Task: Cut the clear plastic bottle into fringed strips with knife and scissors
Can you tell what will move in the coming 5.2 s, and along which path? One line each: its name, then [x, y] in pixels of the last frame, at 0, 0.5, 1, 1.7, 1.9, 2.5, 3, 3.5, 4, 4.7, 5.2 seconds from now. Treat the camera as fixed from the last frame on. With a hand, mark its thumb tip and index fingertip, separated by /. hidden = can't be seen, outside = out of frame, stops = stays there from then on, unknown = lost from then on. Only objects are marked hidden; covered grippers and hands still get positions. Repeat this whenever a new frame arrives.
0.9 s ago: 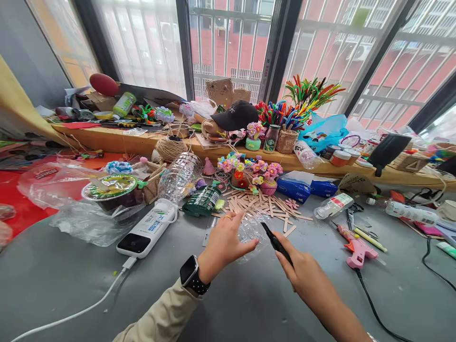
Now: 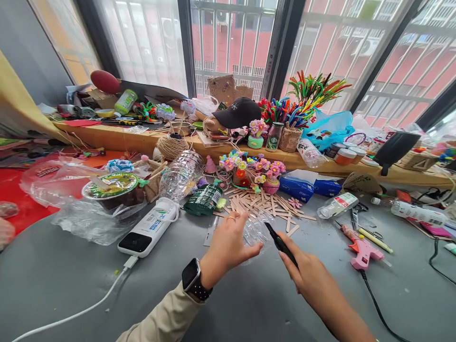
clear plastic bottle piece: [254, 233] [257, 236] [256, 234] [254, 233] [250, 229] [252, 231] [249, 227] [254, 232] [257, 233] [260, 241] [259, 241]
black utility knife: [282, 245] [289, 248] [291, 251] [287, 250] [290, 265] [282, 242] [288, 252] [286, 245] stops
left hand: [260, 245]/[250, 214] [262, 249]/[252, 217] [261, 247]/[250, 216] [260, 243]/[250, 214] [258, 239]/[245, 212] [258, 241]/[246, 216] [257, 237]/[246, 215] [262, 243]/[250, 215] [263, 245]/[252, 216] [254, 243]/[264, 233] [252, 241]/[263, 233]
right hand: [284, 251]/[275, 234] [291, 255]/[279, 237] [293, 258]/[281, 240] [289, 255]/[278, 238] [294, 268]/[280, 251] [281, 246]/[272, 230] [291, 259]/[279, 242] [286, 249]/[276, 232] [285, 249]/[275, 233] [287, 250]/[277, 234] [289, 251]/[277, 235]

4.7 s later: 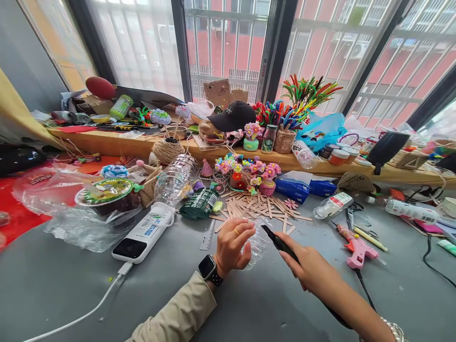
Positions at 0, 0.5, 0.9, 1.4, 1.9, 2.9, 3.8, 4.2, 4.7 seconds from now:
left hand: [249, 246]/[259, 235] [247, 244]/[258, 235] [248, 245]/[258, 237] [247, 242]/[257, 236] [245, 239]/[255, 234] [243, 236]/[253, 230] [247, 242]/[256, 235] stops

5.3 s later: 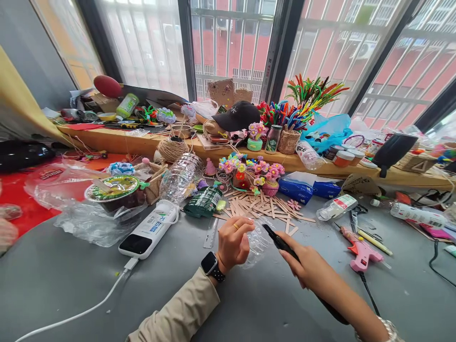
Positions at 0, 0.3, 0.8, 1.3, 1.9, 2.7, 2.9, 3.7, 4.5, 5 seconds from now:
right hand: [281, 251]/[272, 236] [283, 252]/[273, 236] [282, 251]/[272, 237] [281, 250]/[272, 235] [281, 249]/[271, 232] [280, 248]/[271, 232] [278, 247]/[270, 233] [279, 248]/[269, 234] [289, 246]/[284, 231] [286, 255]/[277, 238]

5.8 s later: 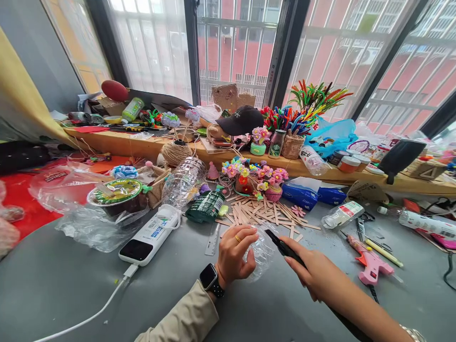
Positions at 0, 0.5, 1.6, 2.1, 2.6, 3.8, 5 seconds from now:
left hand: [253, 254]/[263, 242] [248, 249]/[258, 238] [250, 251]/[260, 242] [250, 250]/[261, 242] [249, 247]/[258, 239] [245, 243]/[254, 234] [242, 242]/[253, 233]

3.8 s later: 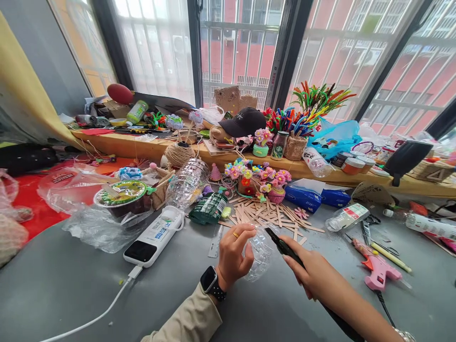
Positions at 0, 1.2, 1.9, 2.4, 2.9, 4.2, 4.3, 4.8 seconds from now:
black utility knife: [286, 249] [289, 252] [290, 254] [290, 254] [290, 255] [297, 264] [299, 274] [295, 256]
right hand: [286, 256]/[275, 240] [290, 260]/[278, 243] [291, 262]/[281, 245] [293, 262]/[281, 246] [292, 262]/[280, 246] [300, 274]/[286, 256] [302, 281]/[288, 264] [297, 265]/[283, 247]

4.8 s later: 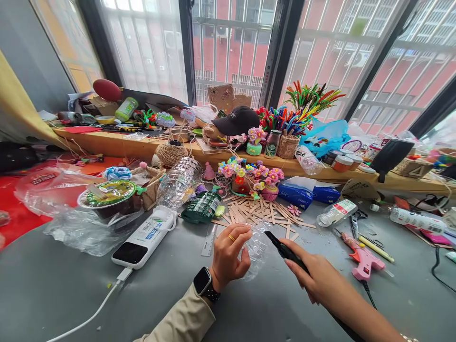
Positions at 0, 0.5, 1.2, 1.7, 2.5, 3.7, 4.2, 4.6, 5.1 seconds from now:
clear plastic bottle piece: [254, 253] [255, 251] [251, 251] [252, 250] [251, 252] [254, 252] [253, 253] [252, 251] [248, 246]
left hand: [245, 250]/[255, 238] [246, 250]/[255, 238] [243, 246]/[253, 236] [241, 243]/[251, 236] [243, 244]/[253, 237] [245, 246]/[254, 240] [243, 245]/[252, 238] [241, 243]/[250, 236] [241, 233]/[248, 223]

